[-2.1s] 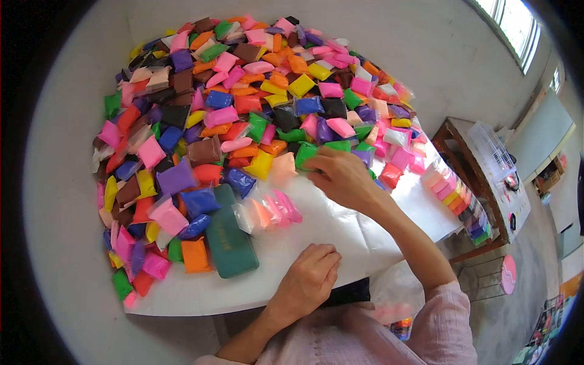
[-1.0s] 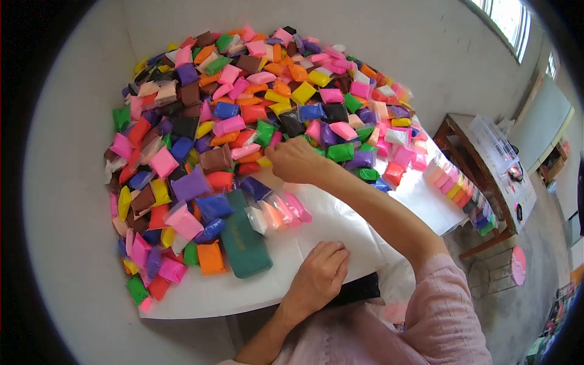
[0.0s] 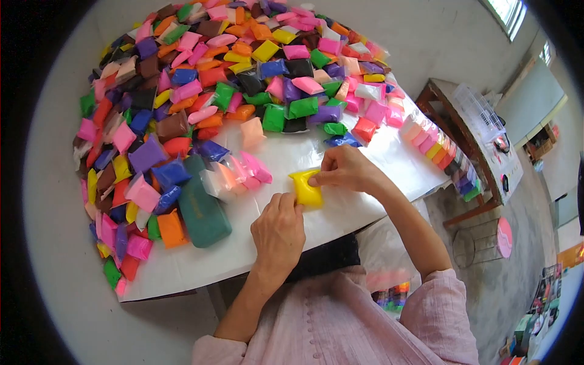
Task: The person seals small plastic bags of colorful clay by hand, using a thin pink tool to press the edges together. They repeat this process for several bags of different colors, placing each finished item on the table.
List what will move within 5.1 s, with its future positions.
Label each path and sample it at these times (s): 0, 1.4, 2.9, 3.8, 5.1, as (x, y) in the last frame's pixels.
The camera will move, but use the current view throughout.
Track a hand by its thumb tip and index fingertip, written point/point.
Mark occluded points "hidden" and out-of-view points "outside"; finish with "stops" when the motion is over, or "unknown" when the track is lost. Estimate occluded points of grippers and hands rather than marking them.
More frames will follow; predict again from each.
yellow clay bag: (307, 188) (309, 187) (264, 157) (269, 161) (269, 161)
orange clay bag: (241, 113) (241, 113) (241, 113) (236, 109) (309, 187)
left hand: (299, 207)/(294, 201) (299, 211)/(296, 210) (299, 216)/(298, 211) (303, 220)/(298, 216) (307, 210)/(301, 206)
right hand: (312, 184)/(328, 176) (321, 210)/(330, 206) (278, 171)/(261, 145) (248, 107)/(249, 107) (323, 205)/(329, 198)

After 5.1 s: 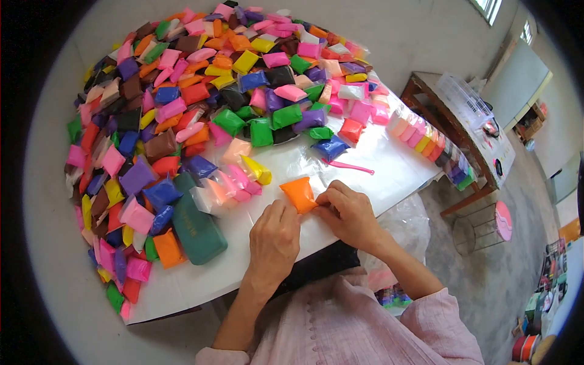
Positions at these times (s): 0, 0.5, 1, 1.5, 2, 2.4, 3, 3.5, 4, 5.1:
orange clay bag: (299, 194) (302, 198) (307, 188) (267, 158) (266, 164) (271, 166) stops
red clay bag: (350, 130) (350, 130) (350, 130) (350, 130) (350, 130) (350, 130) (350, 127) (333, 190) (320, 211) (324, 211)
left hand: (300, 217)/(293, 214) (294, 216)/(289, 218) (306, 226)/(303, 225) (264, 188)/(244, 141) (260, 184)/(246, 142) (274, 196)/(265, 159) (313, 227)/(312, 214) (308, 226)/(305, 214) (316, 234)/(310, 226) (313, 233)/(309, 232)
right hand: (316, 211)/(321, 203) (317, 215)/(325, 212) (302, 203)/(319, 192) (277, 171)/(266, 152) (273, 176)/(263, 157) (299, 177)/(286, 153) (345, 134)/(353, 124) (335, 202)/(336, 178) (326, 236)/(326, 209) (334, 230)/(342, 226)

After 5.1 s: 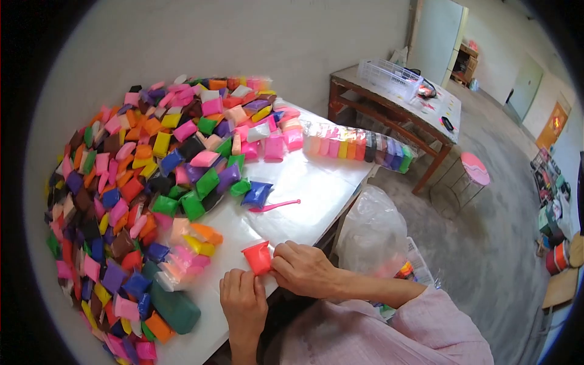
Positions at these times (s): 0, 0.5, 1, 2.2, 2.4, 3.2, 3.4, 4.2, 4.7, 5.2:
red clay bag: (258, 258) (259, 257) (253, 260) (208, 218) stops
black clay bag: (211, 200) (211, 200) (211, 200) (211, 200) (211, 200) (211, 200) (211, 200) (238, 231) (252, 257) (250, 253)
left hand: (259, 279)/(254, 280) (255, 280)/(252, 282) (254, 280)/(250, 283) (212, 272)/(204, 263) (219, 274)/(213, 266) (235, 274)/(231, 267) (246, 277)/(241, 268) (241, 271)/(228, 261) (248, 274)/(241, 272) (247, 273)/(243, 271)
right hand: (277, 271)/(279, 265) (276, 270)/(280, 265) (277, 268)/(277, 264) (222, 231)/(213, 213) (221, 234)/(209, 217) (243, 195)/(233, 181) (224, 169)/(221, 164) (239, 213)/(240, 210) (252, 237)/(260, 232) (266, 268)/(271, 263)

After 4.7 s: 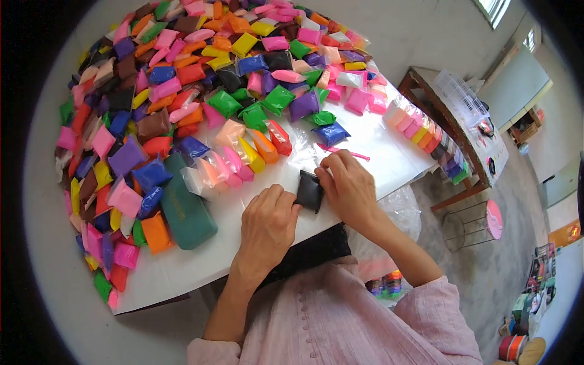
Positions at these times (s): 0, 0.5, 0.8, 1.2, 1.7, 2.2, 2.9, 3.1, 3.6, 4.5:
black clay bag: (309, 192) (309, 187) (309, 189) (318, 168) (294, 131) (289, 129) stops
left hand: (298, 208)/(292, 202) (297, 206)/(294, 202) (295, 209)/(294, 205) (303, 207)/(304, 197) (303, 197)/(305, 181) (306, 204)/(311, 191) (309, 205)/(313, 197) (309, 206)/(314, 196) (311, 204)/(314, 195) (307, 208)/(309, 206)
right hand: (319, 172)/(328, 170) (318, 209)/(329, 206) (322, 210)/(330, 206) (309, 187)/(329, 188) (305, 138)/(297, 120) (305, 138)/(285, 117) (317, 129)/(307, 108) (318, 120)/(309, 102) (318, 118)/(305, 102) (308, 72)/(308, 71)

